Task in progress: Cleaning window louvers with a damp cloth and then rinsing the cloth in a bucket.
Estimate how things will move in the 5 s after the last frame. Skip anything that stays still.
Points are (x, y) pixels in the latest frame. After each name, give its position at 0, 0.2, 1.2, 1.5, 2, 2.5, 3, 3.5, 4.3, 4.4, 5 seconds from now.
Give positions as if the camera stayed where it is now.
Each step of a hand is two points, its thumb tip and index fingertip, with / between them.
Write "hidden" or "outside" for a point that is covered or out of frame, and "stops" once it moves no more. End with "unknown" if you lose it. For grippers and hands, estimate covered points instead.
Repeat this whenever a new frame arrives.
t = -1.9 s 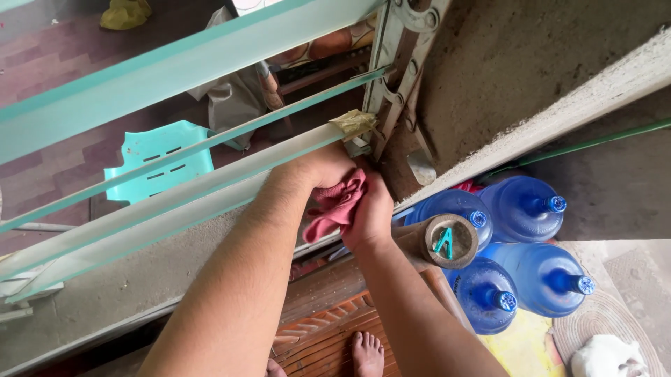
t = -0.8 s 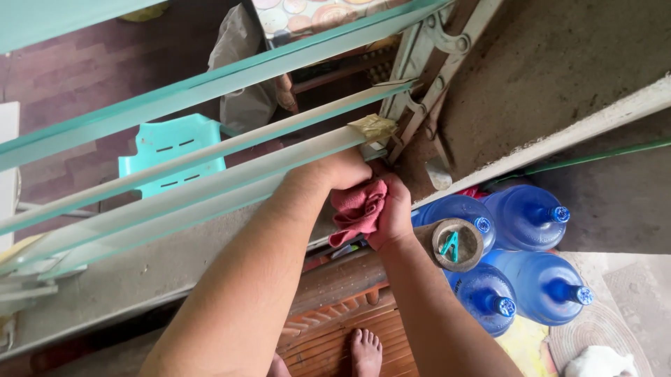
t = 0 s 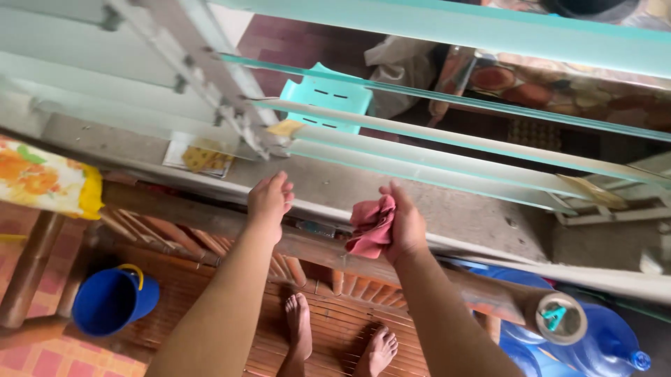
red cleaning cloth: (371, 225) (363, 208) (420, 249) (531, 294) outside outside outside (539, 365) (62, 349) (67, 337) (72, 371)
left hand: (281, 175)/(287, 180) (280, 160)/(287, 163) (330, 199)/(343, 214) (463, 234)/(464, 242) outside outside outside (480, 254)/(468, 280) outside/(15, 327) outside/(13, 336) outside
right hand: (395, 184)/(378, 190) (390, 163)/(369, 173) (448, 222)/(429, 219) (580, 278)/(551, 266) outside outside outside outside/(630, 280) (55, 306)/(72, 307) (51, 311)/(56, 302) (31, 371)/(26, 365)

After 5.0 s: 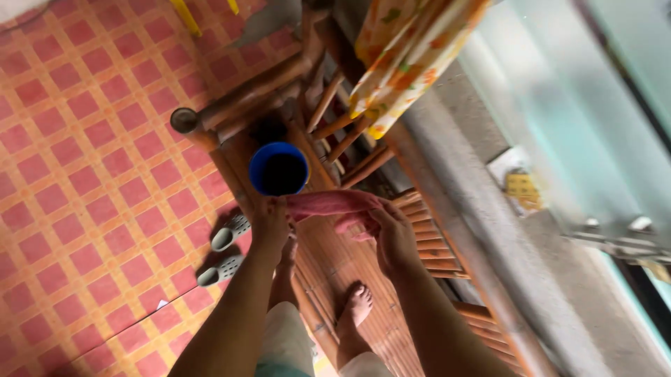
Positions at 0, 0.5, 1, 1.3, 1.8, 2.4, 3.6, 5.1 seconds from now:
red cleaning cloth: (333, 206) (277, 172) (259, 153) (304, 163) (447, 277) (479, 342) outside outside
blue bucket with yellow handle: (279, 171) (279, 171) (270, 164) (310, 181) (524, 329) outside outside outside
left hand: (277, 203)/(278, 203) (245, 187)/(235, 186) (252, 183)/(246, 185) (277, 185)/(275, 189) (473, 281)/(461, 277) outside/(537, 373) outside outside
right hand: (371, 206)/(359, 195) (299, 169)/(293, 168) (288, 149)/(283, 152) (316, 168)/(315, 166) (459, 276)/(456, 272) (469, 352)/(480, 333) outside outside

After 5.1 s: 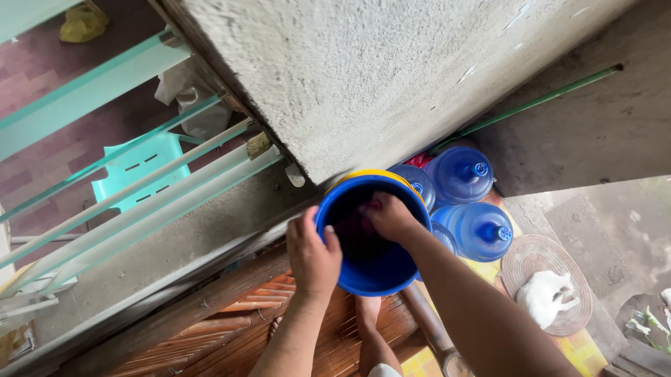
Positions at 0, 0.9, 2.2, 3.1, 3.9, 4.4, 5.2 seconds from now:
red cleaning cloth: (365, 218) (352, 239) hidden hidden hidden hidden (373, 274)
blue bucket with yellow handle: (372, 234) (363, 250) (363, 250) (363, 250) (363, 250) (363, 250) (401, 258)
left hand: (326, 225)/(313, 208) (332, 217)/(346, 215) (351, 216)/(347, 213) (349, 220)/(343, 220) (348, 226)/(356, 241) (358, 221)/(357, 234) (380, 281)/(364, 253)
right hand: (361, 215)/(370, 212) (349, 209)/(348, 215) (344, 250)/(345, 244) (348, 250)/(354, 236) (364, 258)/(355, 223) (356, 245)/(354, 236) (444, 302)/(440, 297)

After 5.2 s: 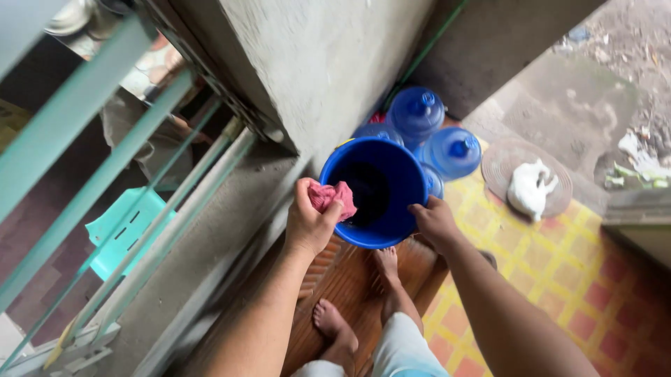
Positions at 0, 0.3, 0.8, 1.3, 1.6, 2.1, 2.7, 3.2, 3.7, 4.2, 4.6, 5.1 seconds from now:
red cleaning cloth: (331, 198) (362, 230) (387, 235) (373, 262) (361, 282) (210, 354) outside (171, 344) (157, 290) (133, 329) (77, 310) (136, 319)
blue bucket with yellow handle: (373, 193) (395, 252) (398, 256) (396, 285) (396, 285) hidden hidden hidden hidden hidden hidden hidden
left hand: (338, 200)/(318, 185) (364, 224)/(345, 216) (388, 232)/(375, 223) (374, 270)/(363, 262) (345, 283)/(340, 284) (161, 373)/(159, 355) outside/(69, 367) (10, 308)/(124, 245) (62, 359)/(66, 248) (26, 337)/(1, 303) outside outside
right hand: (413, 206)/(410, 204) (435, 252)/(434, 252) (423, 265)/(423, 265) (418, 272)/(420, 272) (378, 280)/(373, 273) (225, 340)/(225, 302) (212, 320)/(221, 300) (292, 198)/(262, 200) (235, 171)/(168, 196) (198, 273)/(189, 261) (184, 234)/(189, 219) (220, 204)/(219, 192)

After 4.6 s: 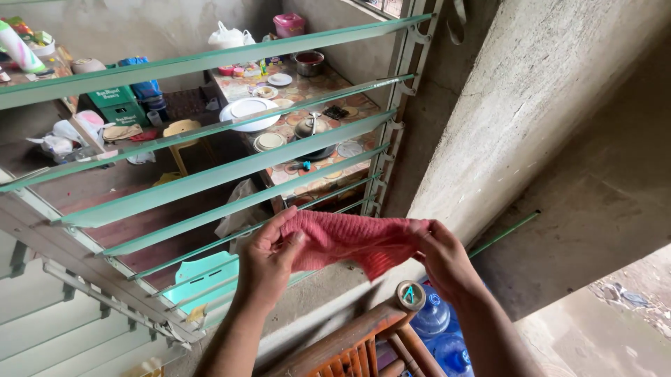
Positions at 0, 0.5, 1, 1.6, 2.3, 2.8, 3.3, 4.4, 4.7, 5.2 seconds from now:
red cleaning cloth: (351, 241) (377, 258) (409, 278) (409, 223) (437, 217) (439, 217) (410, 228) (355, 160) (367, 154) (381, 151)
frosted glass louver slat: (236, 170) (236, 170) (236, 170) (236, 170) (236, 170) (236, 170) (236, 170) (243, 183) (241, 187) (242, 189)
left hand: (301, 236)/(296, 209) (316, 238)/(310, 230) (368, 267)/(334, 234) (334, 219)/(366, 200) (373, 223)/(367, 215) (415, 217)/(420, 203) (404, 188)/(404, 193) (323, 148)/(319, 144) stops
right hand: (415, 227)/(409, 226) (437, 221)/(431, 218) (442, 248)/(433, 245) (477, 190)/(467, 187) (460, 195)/(436, 196) (475, 177)/(438, 184) (437, 232)/(417, 230) (367, 140)/(367, 133) (370, 142)/(375, 147) (374, 145)/(373, 141)

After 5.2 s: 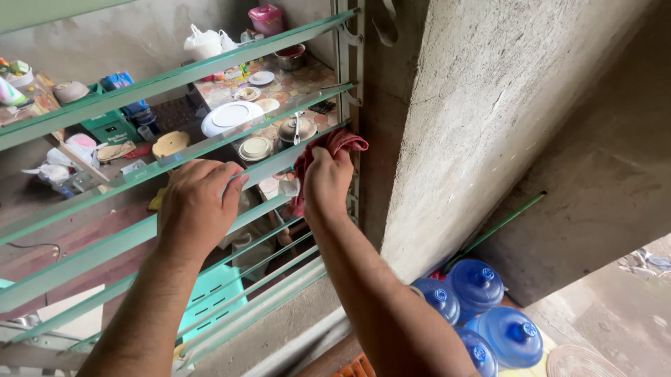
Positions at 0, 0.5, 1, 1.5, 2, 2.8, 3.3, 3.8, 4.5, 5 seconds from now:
red cleaning cloth: (325, 157) (319, 155) (377, 184) (360, 156) (348, 120) (368, 170) (354, 204) (321, 165) (355, 169) (381, 167)
left hand: (243, 173)/(237, 167) (240, 170)/(234, 164) (235, 170)/(228, 163) (235, 171)/(230, 163) (232, 170)/(229, 162) (245, 203)/(244, 199) (349, 223)/(337, 185) (326, 128)/(307, 123) (354, 100)/(347, 108) (363, 112)/(361, 114)
right hand: (317, 150)/(313, 147) (327, 141)/(324, 139) (376, 179)/(378, 163) (359, 159)/(370, 144) (335, 137)/(355, 125) (380, 165)/(390, 162) (376, 191)/(366, 176) (374, 200)/(373, 193) (412, 218)/(409, 215) (410, 234)/(407, 232)

